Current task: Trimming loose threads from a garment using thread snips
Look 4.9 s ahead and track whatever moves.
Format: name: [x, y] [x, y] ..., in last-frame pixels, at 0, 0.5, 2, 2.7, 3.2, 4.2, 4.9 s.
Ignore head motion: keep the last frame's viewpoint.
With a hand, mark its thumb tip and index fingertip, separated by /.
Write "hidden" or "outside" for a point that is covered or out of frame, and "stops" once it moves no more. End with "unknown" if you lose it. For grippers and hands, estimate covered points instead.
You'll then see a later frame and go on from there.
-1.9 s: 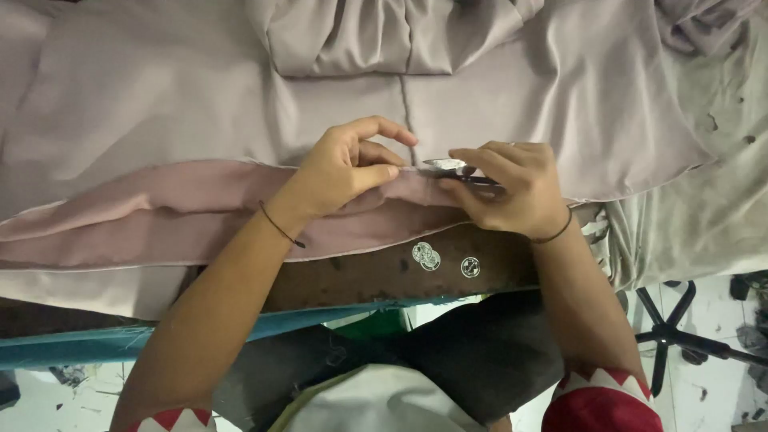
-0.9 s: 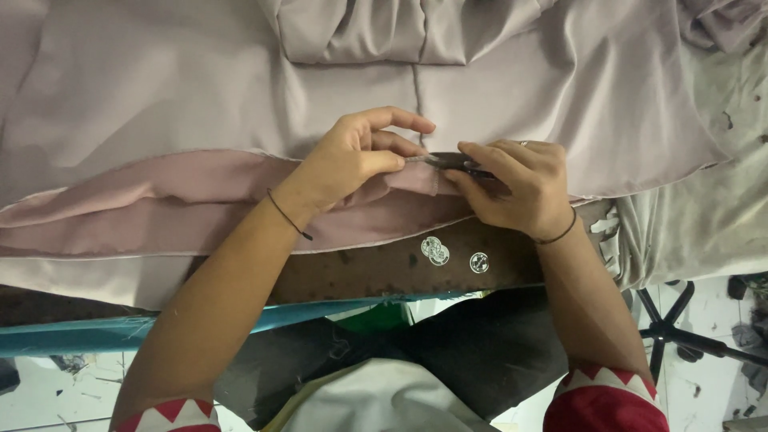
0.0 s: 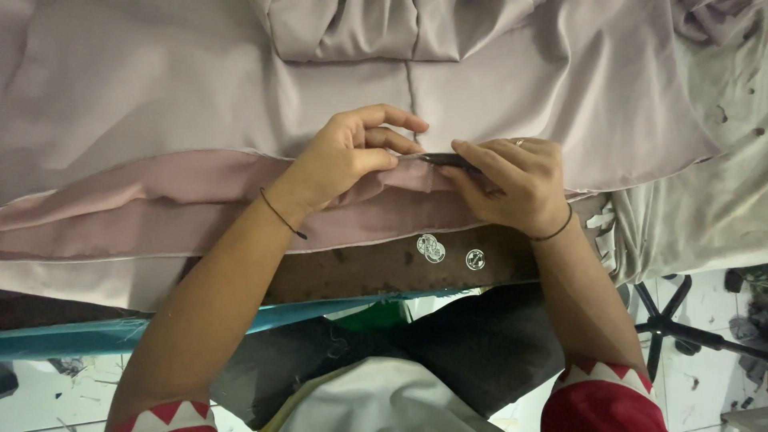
metal thread snips with dark handle: [455, 161] [453, 160] [449, 160] [461, 160] [464, 160] [466, 161] [473, 160]
mauve satin garment with pink inside: [356, 108] [362, 106] [351, 106] [350, 100] [350, 97] [342, 96] [345, 92]
right hand: [451, 166]/[453, 147] [450, 168]/[456, 143] [452, 164]/[452, 148] [456, 171]/[460, 138] [454, 176]/[459, 143] [456, 166]/[461, 137] [456, 167]/[461, 134]

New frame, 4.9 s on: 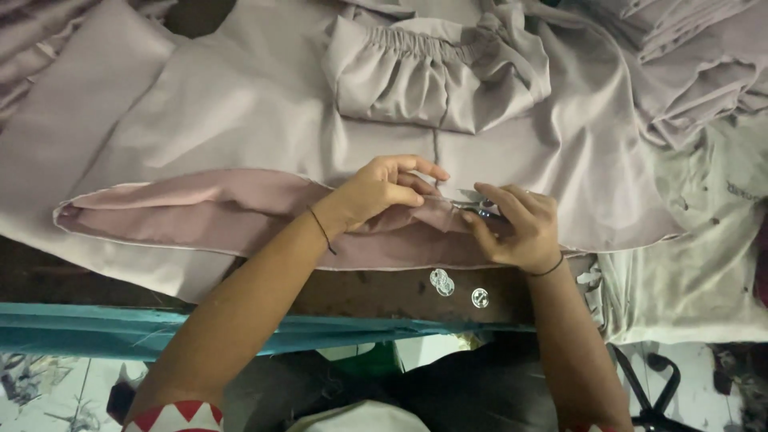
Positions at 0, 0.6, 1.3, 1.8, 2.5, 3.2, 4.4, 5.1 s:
metal thread snips with dark handle: [482, 209] [482, 210] [484, 206] [472, 211] [466, 204] [491, 208] [447, 190] [444, 196]
left hand: [420, 206]/[447, 175] [421, 203]/[446, 174] [419, 206]/[447, 178] [422, 208]/[448, 180] [420, 201]/[445, 173] [422, 212]/[452, 182] [405, 181]/[414, 176] [414, 197]/[427, 187]
right hand: [468, 213]/[475, 187] [469, 215]/[478, 191] [469, 215]/[476, 187] [463, 216]/[473, 198] [468, 211]/[473, 197] [467, 217]/[479, 185] [440, 195]/[448, 173] [436, 199]/[443, 182]

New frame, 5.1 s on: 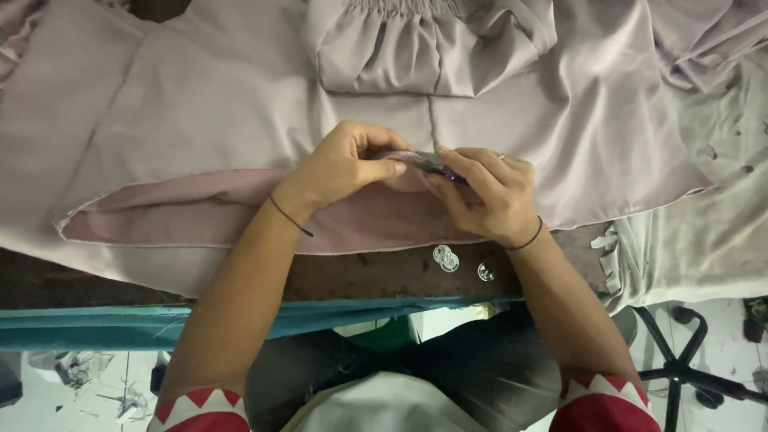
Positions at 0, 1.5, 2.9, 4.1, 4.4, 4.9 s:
metal thread snips with dark handle: [442, 169] [433, 167] [423, 163] [413, 156] [410, 157] [406, 157]
left hand: [410, 173]/[423, 161] [412, 176]/[426, 164] [380, 154]/[393, 141] [388, 163]/[402, 147] stops
right hand: [434, 173]/[440, 154] [442, 171]/[439, 162] [416, 170]/[415, 140] [416, 162]/[412, 143] stops

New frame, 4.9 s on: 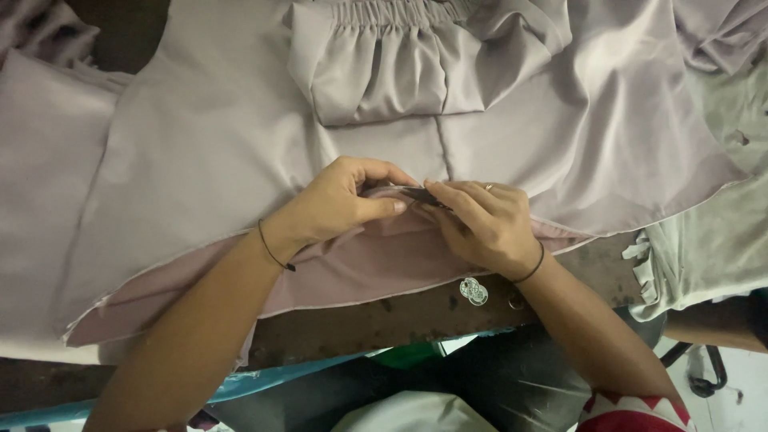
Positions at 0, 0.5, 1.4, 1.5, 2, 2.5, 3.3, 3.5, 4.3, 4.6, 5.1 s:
metal thread snips with dark handle: [425, 197] [422, 197] [449, 180] [442, 177] [418, 184] [417, 184] [408, 188] [407, 188] [400, 186] stops
left hand: [410, 213]/[425, 191] [410, 215]/[426, 194] [383, 202]/[391, 186] [380, 200]/[387, 184] [380, 190]/[390, 176] [381, 196]/[395, 176] [387, 203]/[398, 184] [386, 205]/[399, 186] [387, 208]/[403, 190] stops
right hand: [435, 204]/[427, 187] [433, 206]/[426, 188] [426, 189]/[429, 150] [418, 186]/[425, 150] [417, 190]/[416, 169] [418, 188]/[418, 170] [424, 192]/[420, 181] [424, 191]/[416, 183] [421, 190]/[412, 184] stops

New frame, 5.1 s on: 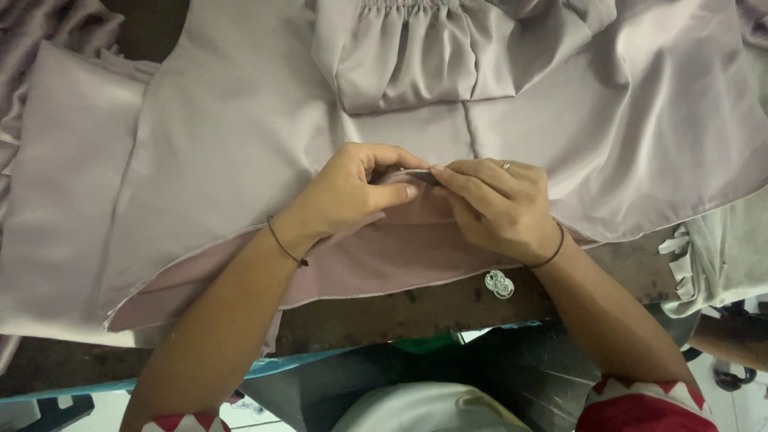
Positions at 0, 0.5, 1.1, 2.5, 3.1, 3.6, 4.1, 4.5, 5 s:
metal thread snips with dark handle: [428, 178] [473, 177] [433, 182] [418, 186] [416, 189] [475, 176] [492, 188] [480, 187] [439, 187]
left hand: [418, 199]/[434, 177] [403, 199]/[414, 177] [398, 193]/[410, 173] [407, 207]/[428, 185] [406, 203]/[428, 183] [404, 206]/[423, 186] [384, 206]/[401, 186] [388, 195]/[401, 182] [396, 194]/[412, 182]
right hand: [446, 182]/[438, 174] [463, 183]/[459, 168] [435, 188]/[437, 166] [434, 189]/[428, 180] [431, 191]/[426, 181] [448, 179]/[459, 148] [451, 190]/[455, 180] [457, 190]/[459, 137] [444, 194]/[442, 175]

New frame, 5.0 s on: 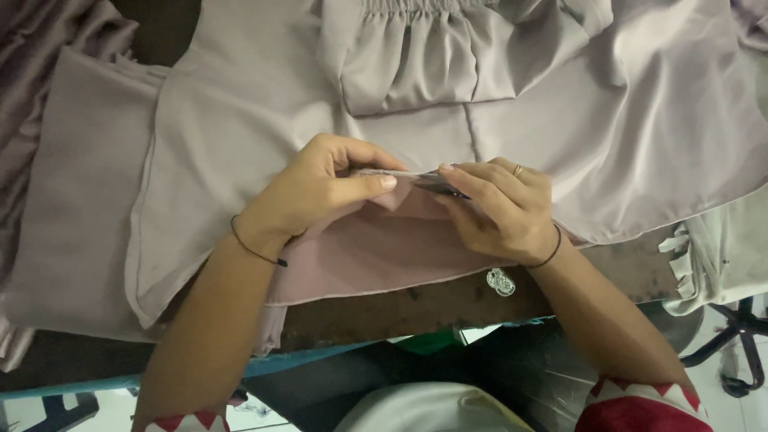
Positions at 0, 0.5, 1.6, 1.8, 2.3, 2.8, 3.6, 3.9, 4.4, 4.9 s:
metal thread snips with dark handle: [439, 185] [425, 181] [420, 186] [420, 187] [418, 191] [417, 187] [479, 179] [448, 184] [431, 190] [424, 191]
left hand: [398, 191]/[413, 180] [406, 188]/[426, 176] [412, 168]/[436, 179] [415, 166]/[438, 184] [411, 172]/[434, 185] [419, 176]/[442, 187] [384, 191]/[400, 174] [388, 187]/[404, 174] [400, 198]/[417, 183] [403, 206]/[423, 192]
right hand: [444, 192]/[443, 173] [445, 185]/[435, 175] [451, 192]/[433, 184] [444, 190]/[434, 182] [441, 192]/[436, 189] [448, 194]/[439, 198] [460, 181]/[461, 159] [447, 190]/[442, 156] [437, 196]/[437, 179] [440, 197]/[436, 184]

